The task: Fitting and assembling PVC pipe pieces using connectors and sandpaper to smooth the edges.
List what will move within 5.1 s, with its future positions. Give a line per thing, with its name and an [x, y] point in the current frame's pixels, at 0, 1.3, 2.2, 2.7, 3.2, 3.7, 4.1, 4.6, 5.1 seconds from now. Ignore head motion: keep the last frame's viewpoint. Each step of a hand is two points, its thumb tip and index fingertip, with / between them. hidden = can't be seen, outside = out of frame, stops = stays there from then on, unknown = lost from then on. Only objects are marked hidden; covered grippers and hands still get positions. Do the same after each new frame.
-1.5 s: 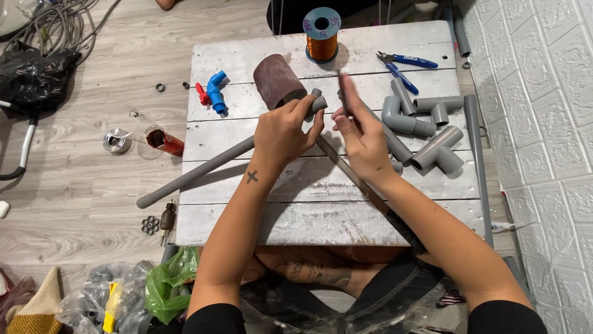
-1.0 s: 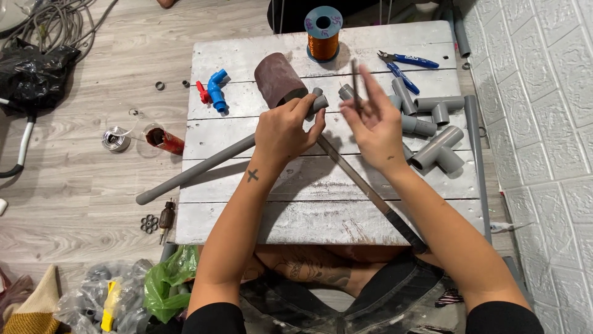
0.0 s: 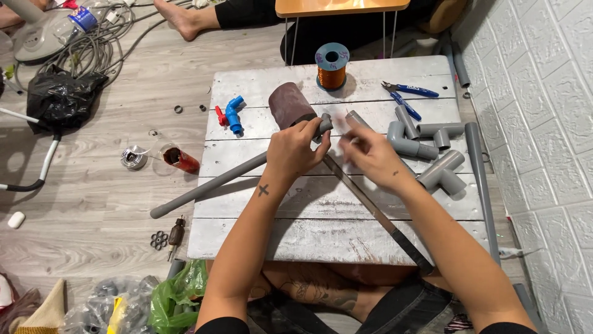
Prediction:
left hand: [327, 132]/[320, 120] [328, 133]/[322, 120] [326, 135]/[319, 122] [327, 135]/[321, 121] [332, 139]/[328, 125] [339, 141]/[335, 129] stops
right hand: [340, 139]/[335, 135] [341, 146]/[339, 117] [337, 148]/[334, 123] [340, 145]/[335, 123] [343, 141]/[342, 120] [349, 140]/[345, 113] [348, 143]/[344, 118] stops

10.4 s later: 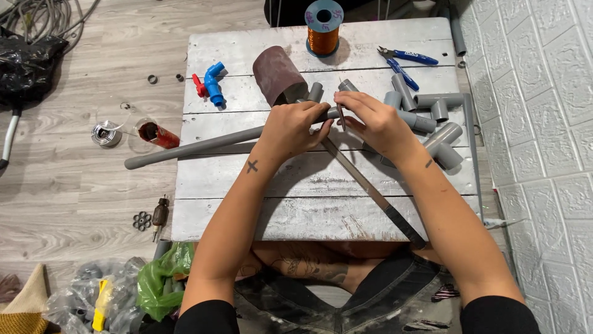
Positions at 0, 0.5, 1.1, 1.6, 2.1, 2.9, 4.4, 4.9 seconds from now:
left hand: [329, 121]/[327, 107] [326, 119]/[324, 104] [323, 110]/[319, 97] [327, 111]/[325, 99] [328, 110]/[326, 98] [330, 117]/[330, 103] stops
right hand: [339, 112]/[334, 96] [336, 121]/[329, 104] [331, 120]/[331, 102] [341, 118]/[342, 91] [334, 124]/[340, 84] [339, 121]/[337, 92] [339, 113]/[341, 86] [340, 116]/[335, 92]

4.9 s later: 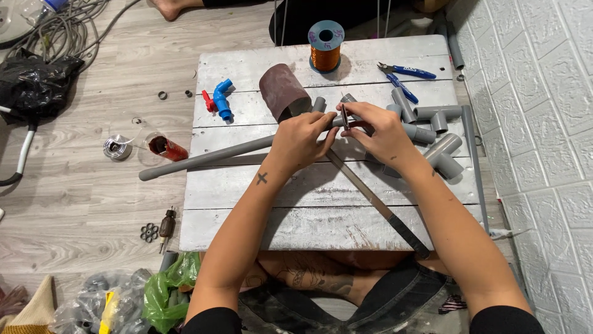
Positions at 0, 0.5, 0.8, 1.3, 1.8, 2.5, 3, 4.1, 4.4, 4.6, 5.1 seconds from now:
long gray PVC pipe: [242, 148] [241, 148] [240, 145] [239, 140] [237, 145] [235, 153] [238, 162] stops
small folded maroon sandpaper strip: [345, 118] [355, 106] [344, 118] [340, 117] [339, 119] [340, 118] [341, 118] [345, 117] [346, 121] [344, 120] [341, 116]
left hand: [334, 127]/[333, 113] [334, 130]/[333, 115] [329, 127]/[329, 113] [329, 118]/[328, 107] [326, 118]/[326, 105] [323, 115]/[319, 104] [326, 117]/[322, 105] [333, 118]/[329, 106] [333, 122]/[329, 109] [331, 121]/[328, 109] [333, 126]/[331, 113]
right hand: [344, 128]/[339, 104] [345, 122]/[350, 91] [343, 128]/[344, 91] [343, 127]/[339, 101] [342, 126]/[336, 104] [342, 131]/[333, 105] [347, 131]/[333, 106] [349, 131]/[336, 106] [347, 133]/[338, 108] [348, 136]/[337, 108] [348, 133]/[337, 102]

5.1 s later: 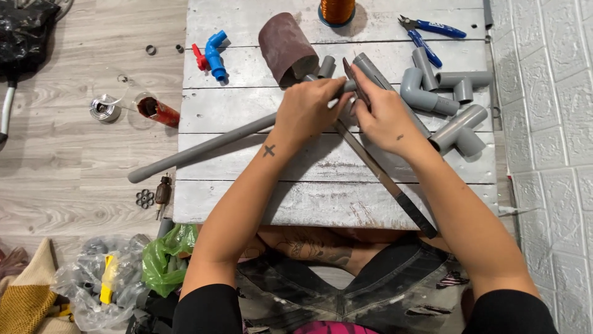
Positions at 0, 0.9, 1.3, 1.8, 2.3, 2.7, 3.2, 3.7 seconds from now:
long gray PVC pipe: [243, 132] [237, 127] [229, 133] [236, 132] [236, 134] [233, 134] [236, 133] [229, 133]
small folded maroon sandpaper strip: [356, 83] [370, 75] [362, 85] [513, 170] [512, 198] outside [510, 201] [534, 203]
left hand: [345, 95]/[344, 80] [341, 86]/[335, 72] [338, 97]/[334, 87] [344, 94]/[337, 86] [346, 97]/[341, 87] [345, 100]/[339, 92] [347, 104]/[342, 95] [340, 103]/[337, 93]
right hand: [362, 103]/[352, 66] [372, 100]/[372, 49] [387, 91]/[378, 75] [550, 179]/[549, 173] [534, 211]/[550, 202] outside [502, 208]/[527, 214] [559, 221]/[581, 224]

